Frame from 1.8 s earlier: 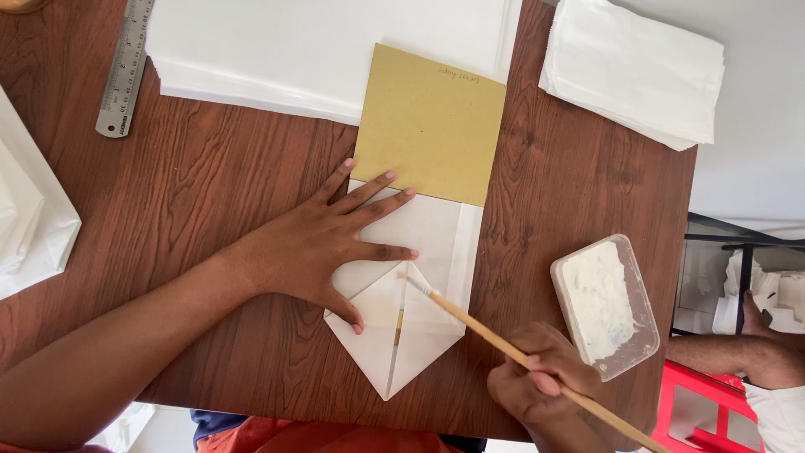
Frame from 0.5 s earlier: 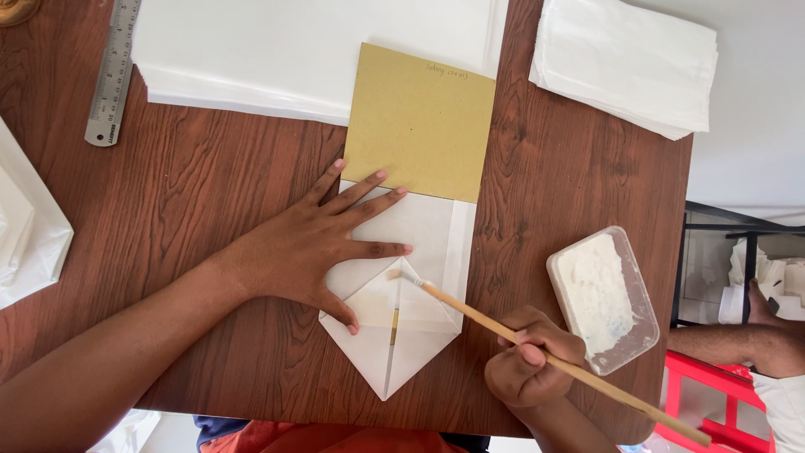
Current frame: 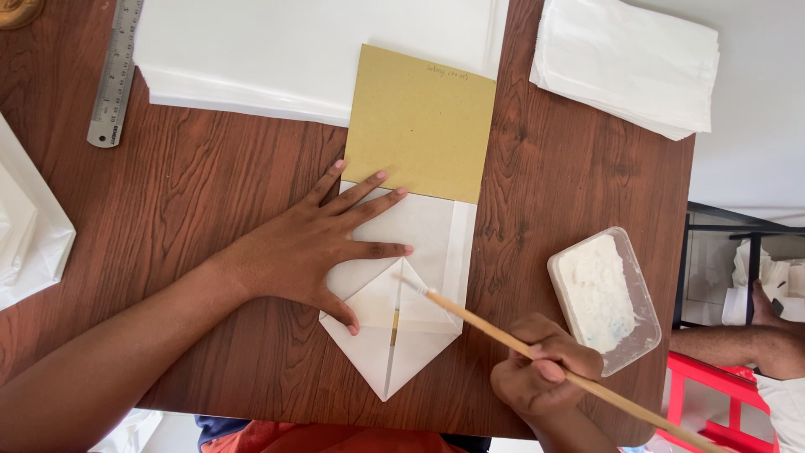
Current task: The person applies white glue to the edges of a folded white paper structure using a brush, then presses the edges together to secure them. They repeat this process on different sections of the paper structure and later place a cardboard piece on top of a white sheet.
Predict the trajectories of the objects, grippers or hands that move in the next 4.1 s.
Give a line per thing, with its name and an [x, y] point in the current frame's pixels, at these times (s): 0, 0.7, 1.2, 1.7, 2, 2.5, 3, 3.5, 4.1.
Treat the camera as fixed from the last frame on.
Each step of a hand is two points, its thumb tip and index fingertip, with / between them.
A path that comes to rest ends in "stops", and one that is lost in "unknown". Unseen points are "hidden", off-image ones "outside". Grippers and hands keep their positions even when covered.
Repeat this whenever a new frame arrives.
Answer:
wooden glue brush: [547, 364] [552, 363] [568, 359] [572, 353] [581, 346] [588, 349] [588, 346] [598, 333] [538, 304]
right hand: [551, 365]/[541, 349] [564, 371]/[564, 360] [568, 357]/[559, 348] [564, 348]/[553, 338] [582, 350]/[558, 337] [582, 348]/[561, 338] [585, 349]/[560, 339] [604, 332]/[578, 322] [546, 301]/[532, 306]

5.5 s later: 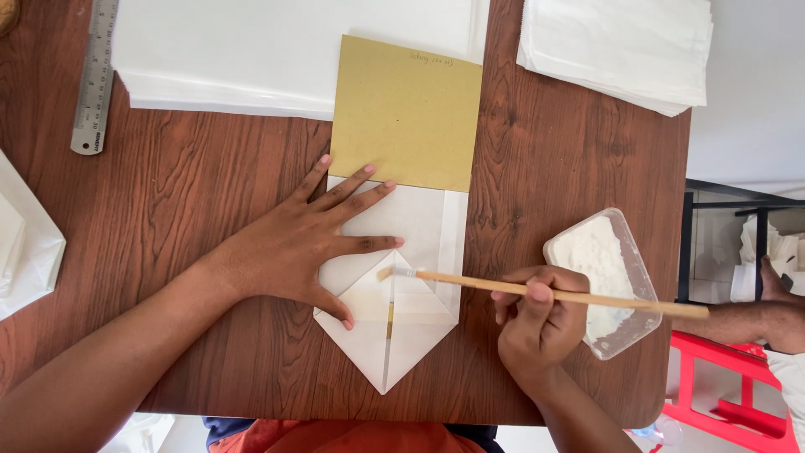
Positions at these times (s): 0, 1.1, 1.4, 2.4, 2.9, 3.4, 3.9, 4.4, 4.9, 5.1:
wooden glue brush: [543, 292] [578, 329] [593, 333] [653, 285] [648, 266] [624, 269] stops
left hand: [356, 329]/[405, 242] [356, 327]/[404, 242] [357, 328]/[405, 242] [358, 325]/[409, 240] [325, 294]/[375, 237] [362, 282]/[377, 248] [357, 298]/[373, 282] [348, 293]/[347, 290] stops
right hand: [542, 285]/[525, 297] [581, 331]/[562, 317] [595, 337]/[567, 320] [678, 277]/[644, 283] [681, 234]/[666, 260] [664, 237]/[650, 269] [722, 284]/[692, 287] [420, 298]/[431, 286] [424, 293]/[428, 291] [424, 293]/[428, 293]

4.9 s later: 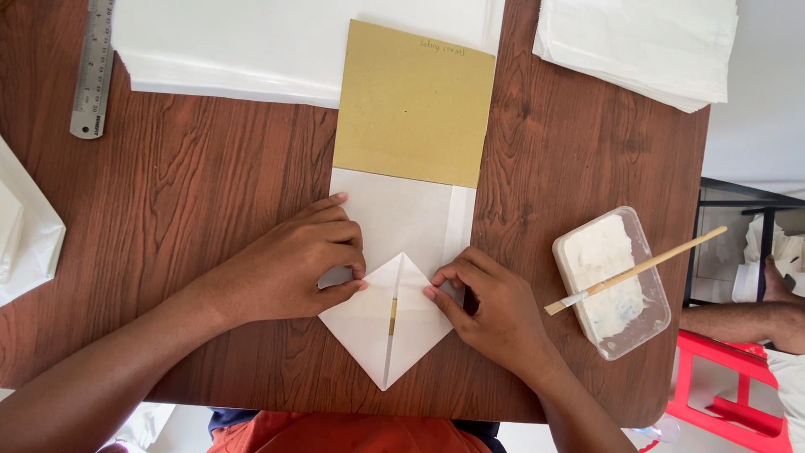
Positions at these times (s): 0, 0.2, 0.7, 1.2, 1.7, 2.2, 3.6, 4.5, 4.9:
left hand: [357, 283]/[352, 283] [356, 283]/[351, 285] [358, 284]/[359, 282] [371, 286]/[367, 277] [387, 293]/[381, 275] [368, 283]/[360, 283] [355, 287]/[348, 289] stops
right hand: [432, 290]/[437, 288] [433, 290]/[437, 290] [433, 289]/[436, 288] [427, 289]/[433, 286] [430, 292]/[435, 290] [428, 291]/[433, 288] [414, 294]/[407, 284] [413, 287]/[408, 283] [409, 287]/[408, 282]

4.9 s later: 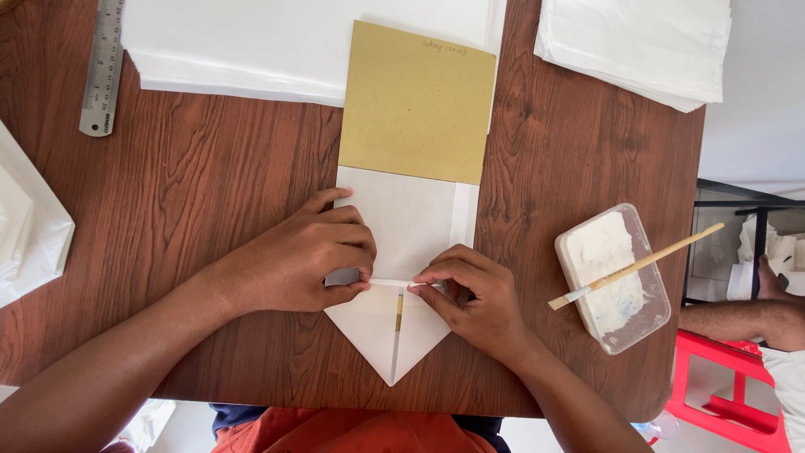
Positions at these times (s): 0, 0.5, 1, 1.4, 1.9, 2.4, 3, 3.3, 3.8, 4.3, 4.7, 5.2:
left hand: [363, 285]/[359, 281] [364, 286]/[357, 282] [364, 286]/[359, 283] [363, 285]/[358, 282] [363, 285]/[358, 282] [362, 284]/[357, 282] [363, 285]/[361, 280] [359, 291]/[365, 280] [363, 283]/[364, 286] [364, 295]/[356, 291] [394, 311]/[371, 280] [386, 318]/[365, 281]
right hand: [416, 282]/[416, 278] [422, 282]/[418, 280] [416, 296]/[414, 278] [417, 287]/[416, 276] [419, 282]/[418, 280] [419, 286]/[419, 282] [415, 298]/[416, 280] [411, 305]/[409, 309] [407, 315]/[407, 318] [399, 342]/[406, 332] [395, 315]/[417, 280] [439, 284]/[415, 283]

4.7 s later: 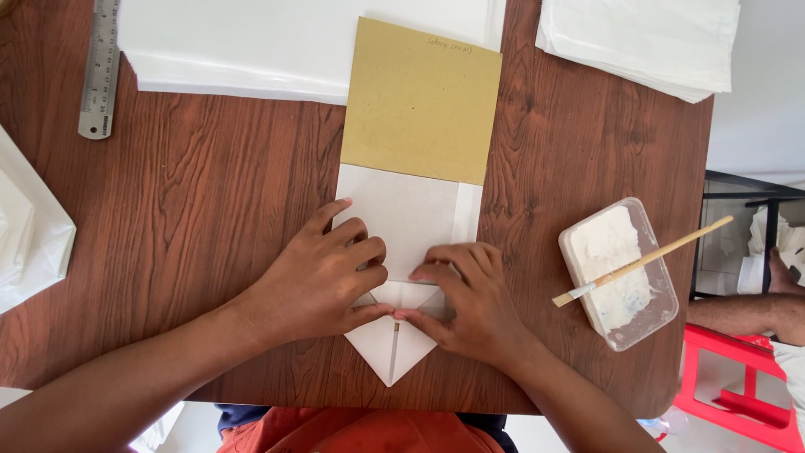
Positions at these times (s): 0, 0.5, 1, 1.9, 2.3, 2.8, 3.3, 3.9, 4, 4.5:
wooden glue brush: [643, 260] [643, 260] [643, 260] [643, 260] [643, 260] [643, 260] [643, 260] [719, 288] [798, 302] [802, 343]
folded white paper bag: [402, 264] [402, 264] [401, 265] [408, 274] [405, 280] [432, 281] [351, 175] [321, 166] [328, 166] [340, 168]
yellow cardboard piece: [421, 101] [421, 101] [421, 101] [421, 101] [416, 103] [423, 52] [320, 2] [315, 19] [322, 19] [330, 19]
left hand: [395, 309]/[371, 278] [387, 316]/[365, 279] [380, 315]/[357, 284] [363, 267]/[378, 266] [353, 209]/[352, 151] [361, 209]/[369, 201] [321, 169]/[321, 114] [297, 147]/[282, 107] [304, 149]/[292, 107] [317, 151]/[305, 109]
right hand: [395, 313]/[417, 278] [440, 282]/[415, 281] [428, 318]/[388, 319] [421, 353]/[440, 356] [452, 282]/[464, 249] [528, 315]/[531, 301] [763, 249]/[684, 290] [793, 271]/[752, 275] outside outside/[778, 326]

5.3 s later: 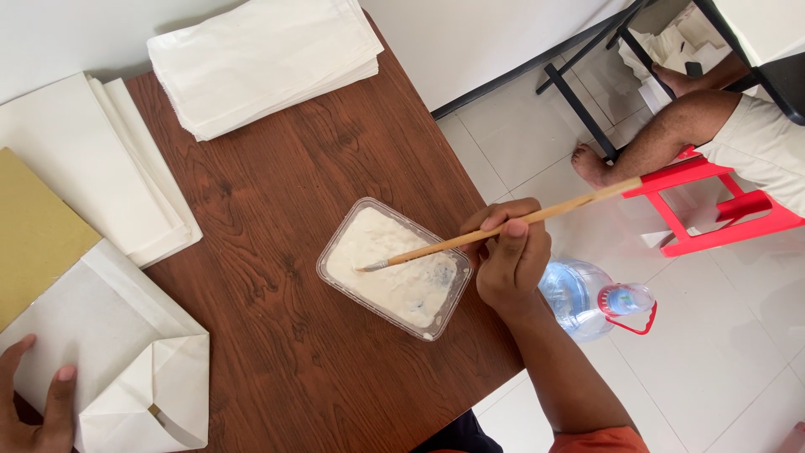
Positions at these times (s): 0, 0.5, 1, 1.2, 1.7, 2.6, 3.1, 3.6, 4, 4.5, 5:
wooden glue brush: [501, 229] [502, 216] [483, 206] [500, 197] [248, 407] outside outside outside outside outside outside
folded white paper bag: [119, 352] [118, 352] [118, 352] [122, 360] [108, 391] stops
yellow cardboard piece: [31, 237] [21, 237] [15, 239] outside outside outside outside outside outside outside outside
left hand: [71, 366]/[32, 342] [70, 365]/[29, 343] [60, 368]/[29, 347] [73, 385]/[52, 356] [143, 434]/[85, 355] [152, 431]/[84, 345] stops
right hand: [517, 221]/[486, 225] [526, 203]/[495, 208] [528, 173]/[496, 193] [529, 173]/[525, 177] [274, 393]/[289, 364] outside outside outside outside/[258, 438] outside outside

